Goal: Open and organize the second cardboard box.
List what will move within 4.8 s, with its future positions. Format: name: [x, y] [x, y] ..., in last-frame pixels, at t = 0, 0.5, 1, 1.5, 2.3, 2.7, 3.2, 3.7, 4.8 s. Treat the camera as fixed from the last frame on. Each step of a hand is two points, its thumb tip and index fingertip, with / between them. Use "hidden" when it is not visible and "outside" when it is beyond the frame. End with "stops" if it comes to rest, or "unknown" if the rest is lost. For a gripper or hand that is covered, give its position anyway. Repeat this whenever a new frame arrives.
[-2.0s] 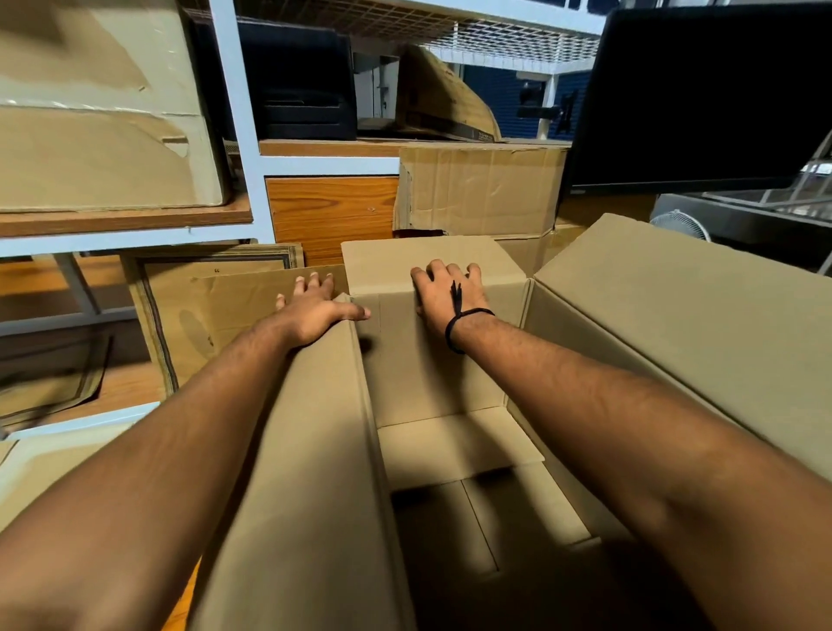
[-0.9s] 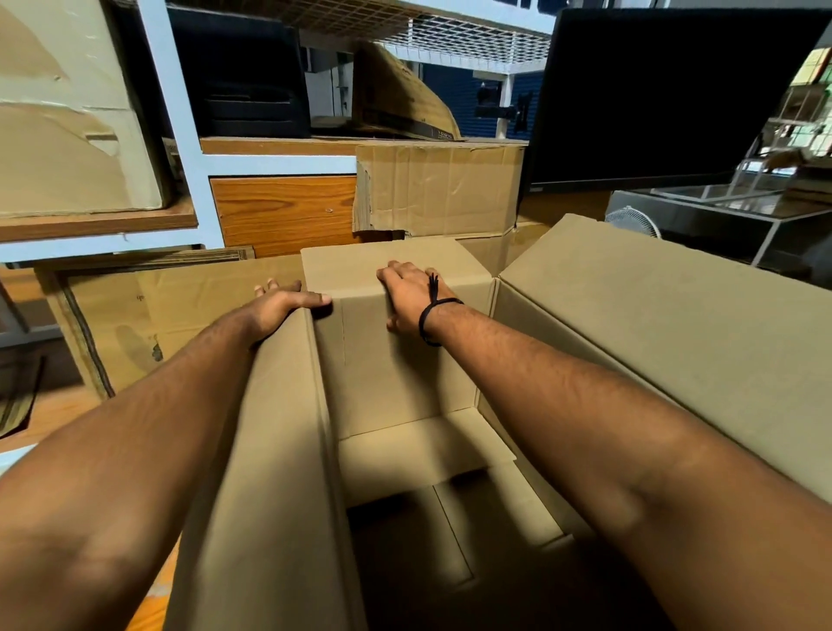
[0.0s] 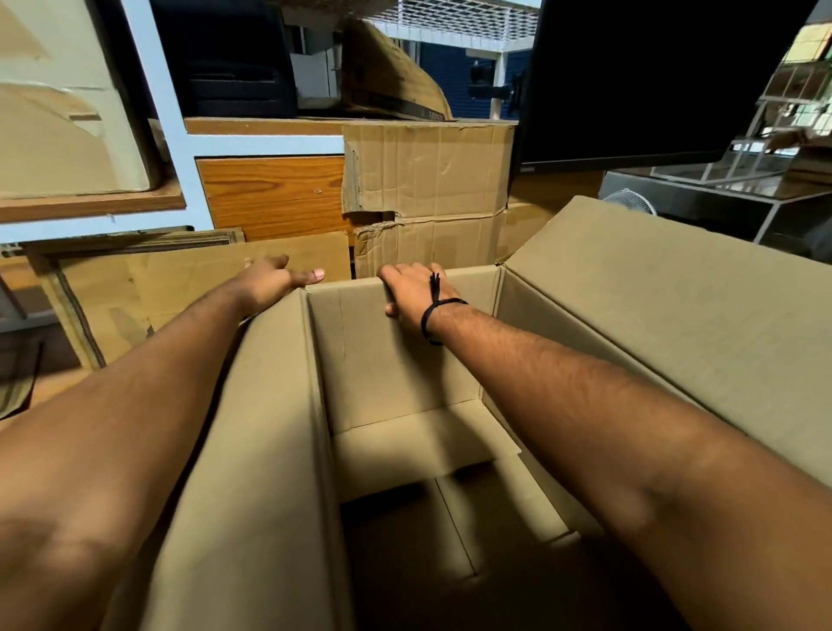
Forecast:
large cardboard box with black lettering: [442, 449] [436, 436] [442, 431] [472, 450] [440, 449] [442, 424] [456, 433] [467, 426] [481, 459]
left hand: [326, 268]/[286, 260] [324, 319]/[316, 265] [314, 317]/[311, 280] [330, 355]/[327, 305] [271, 360]/[300, 317] [296, 337]/[310, 304] [351, 382]/[307, 323] [322, 396]/[327, 342] [366, 478]/[340, 419]
right hand: [389, 299]/[383, 278] [377, 283]/[370, 269] [377, 317]/[352, 255] [560, 347]/[516, 306] [541, 318]/[483, 311] [530, 308]/[493, 308] [560, 387]/[534, 330] [609, 372]/[545, 336] [549, 496]/[512, 390]

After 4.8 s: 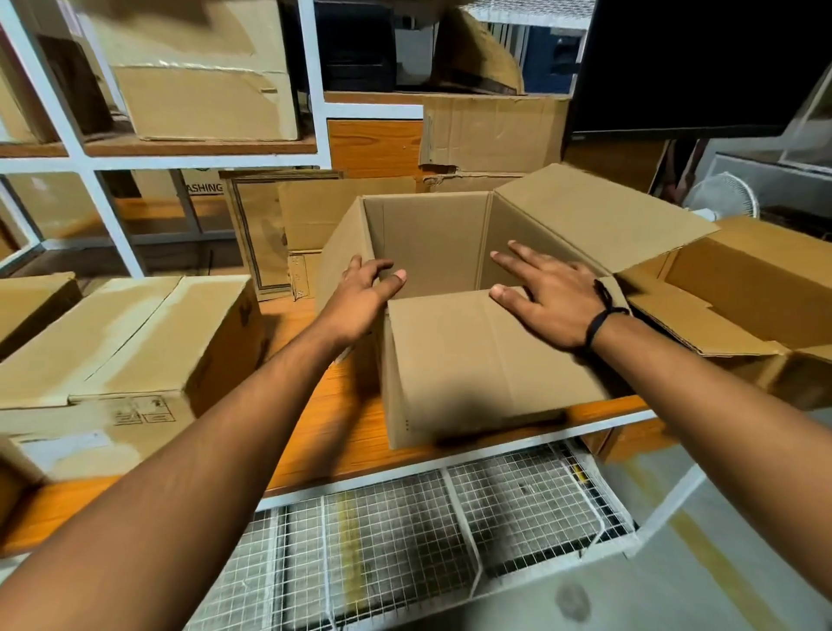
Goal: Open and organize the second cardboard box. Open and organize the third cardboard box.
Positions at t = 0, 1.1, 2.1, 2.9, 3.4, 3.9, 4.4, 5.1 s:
large cardboard box with black lettering: [474, 299] [398, 295] stops
small cardboard box with white label: [130, 371] [91, 374] [122, 370] [50, 373] [79, 379] [68, 377] [81, 380] [99, 379]
left hand: [405, 271]/[396, 257] [110, 355]/[122, 346] [137, 381]/[155, 332] [5, 336]/[56, 314] [43, 374]/[51, 340] [50, 371]/[68, 339] stops
right hand: [492, 285]/[493, 251] [131, 325]/[153, 286] [170, 348]/[183, 316] [92, 392]/[93, 345] [53, 402]/[75, 363] [22, 388]/[92, 372] [210, 334]/[233, 318] [201, 366]/[219, 341]

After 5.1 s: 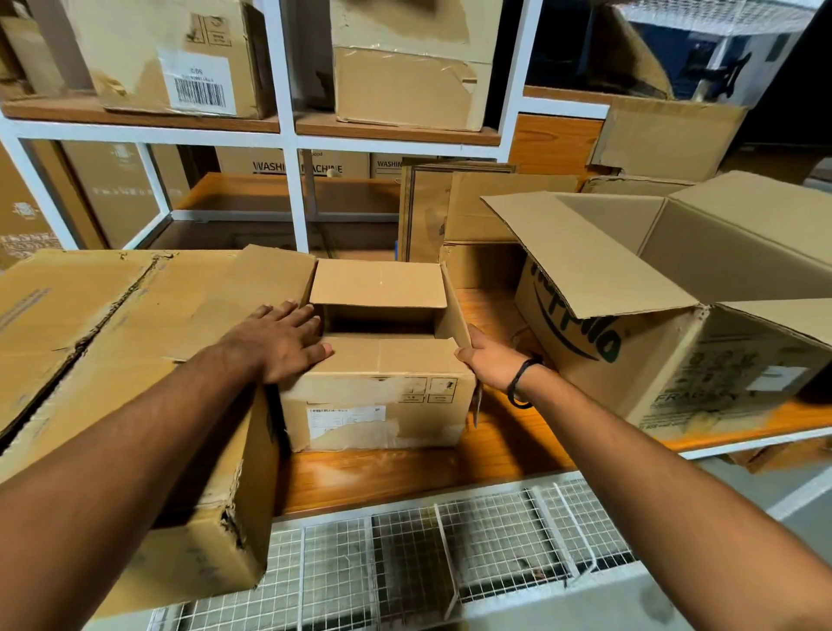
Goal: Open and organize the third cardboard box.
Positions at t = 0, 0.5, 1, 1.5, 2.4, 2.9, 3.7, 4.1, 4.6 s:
small cardboard box with white label: [377, 358] [390, 361] [387, 359] [395, 364] [403, 374] [423, 391] [403, 379] stops
left hand: [333, 344]/[319, 310] [336, 332]/[327, 299] [305, 314]/[311, 296] [323, 329]/[315, 305] [328, 344]/[320, 318] [352, 321]/[329, 275] stops
right hand: [452, 352]/[451, 328] [396, 335]/[392, 310] [374, 295]/[383, 312] [374, 323]/[387, 316] [372, 425]/[411, 400] [395, 357]/[409, 308] [397, 228]/[400, 186] [354, 293]/[382, 281] [369, 307]/[374, 257]

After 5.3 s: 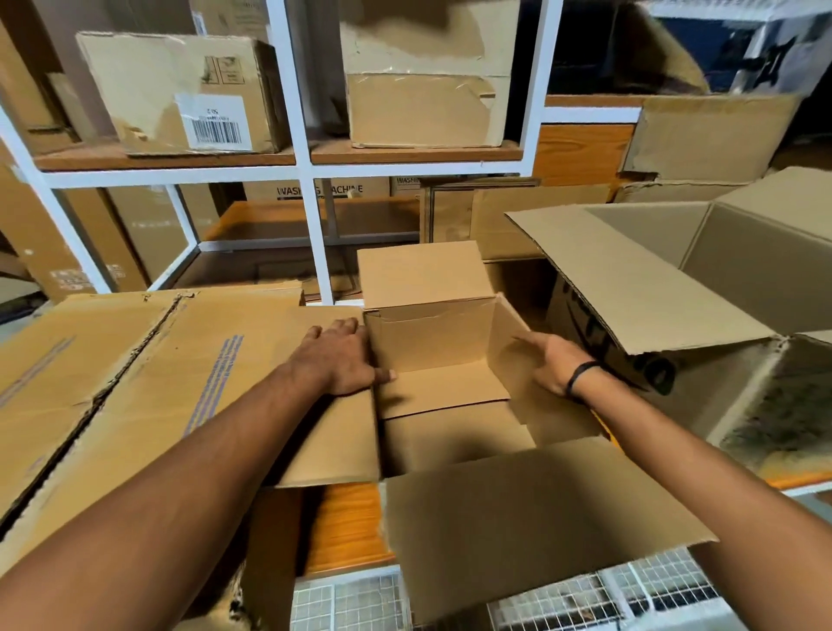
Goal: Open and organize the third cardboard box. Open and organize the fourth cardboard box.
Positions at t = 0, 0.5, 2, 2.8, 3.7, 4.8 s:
small cardboard box with white label: [455, 416] [484, 412] [439, 397] [434, 411] [363, 444] [363, 444]
wide orange-brown cardboard box with blue print: [137, 436] [137, 436] [137, 436] [137, 436] [150, 457] [166, 457]
left hand: [396, 369]/[366, 321] [418, 382]/[396, 331] [389, 367]/[372, 325] [390, 405]/[377, 366] [65, 466]/[80, 417] [61, 503]/[98, 445]
right hand: [540, 375]/[517, 339] [561, 379]/[571, 368] [508, 347]/[509, 319] [464, 433]/[470, 390] [30, 511]/[77, 429] outside/[9, 375]

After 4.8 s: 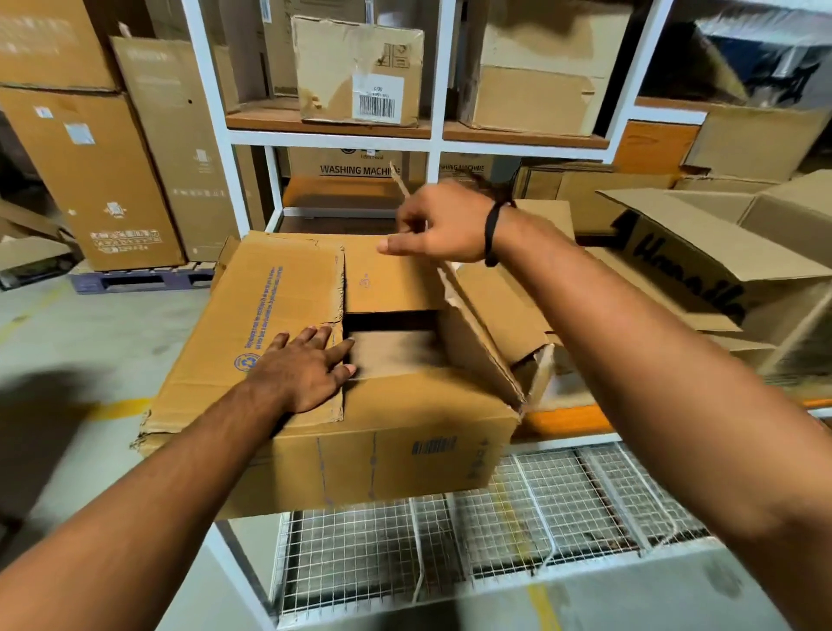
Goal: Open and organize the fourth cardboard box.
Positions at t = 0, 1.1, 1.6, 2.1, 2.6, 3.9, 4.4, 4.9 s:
wide orange-brown cardboard box with blue print: [345, 364] [343, 366] [321, 366] [318, 367] [318, 370] [333, 366] [333, 364] [343, 371]
left hand: [351, 363]/[351, 332] [360, 371]/[348, 327] [227, 242]/[222, 222] [171, 321]/[155, 302] [168, 376]/[162, 322] [170, 314]/[198, 309] unknown
right hand: [372, 242]/[416, 248] [455, 347]/[439, 308] [301, 392]/[321, 360] [299, 407]/[323, 371] [298, 412]/[319, 374] [327, 265]/[332, 251] [256, 346]/[259, 237] [237, 246]/[257, 156]

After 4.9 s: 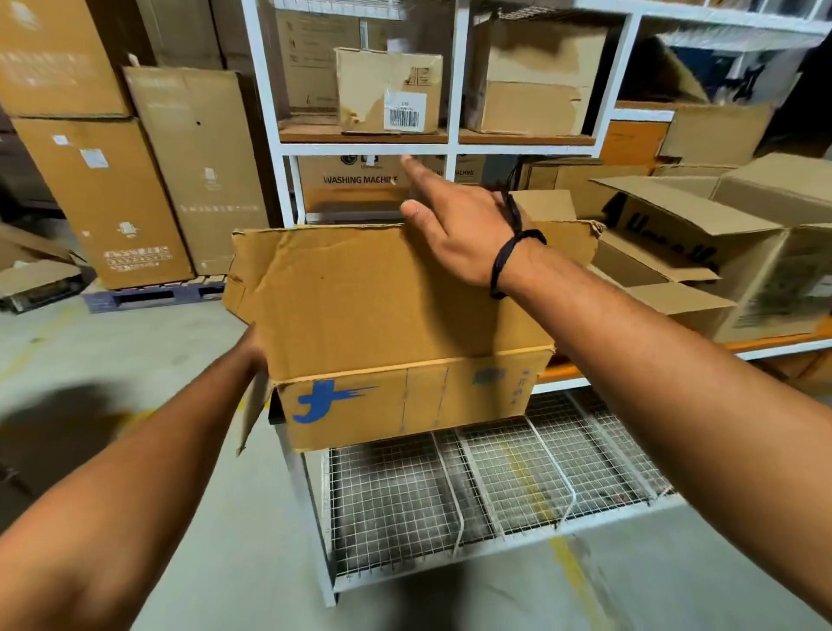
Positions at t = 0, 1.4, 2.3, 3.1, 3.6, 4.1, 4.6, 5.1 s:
wide orange-brown cardboard box with blue print: [403, 332] [352, 346] [373, 345] [405, 337] [396, 347] [404, 341] [403, 324] [389, 326]
left hand: [290, 318]/[299, 320] [283, 323]/[295, 295] [290, 320]/[302, 300] [311, 321]/[323, 302] [320, 283]/[298, 255] [301, 289]/[297, 253] [323, 237]/[270, 198] [334, 290]/[302, 238]
right hand: [405, 201]/[406, 148] [381, 423]/[385, 335] [407, 408]/[399, 336] [418, 382]/[420, 336] [444, 350]/[443, 301] [395, 320]/[383, 293] [389, 262]/[387, 219] [380, 236]/[380, 191]

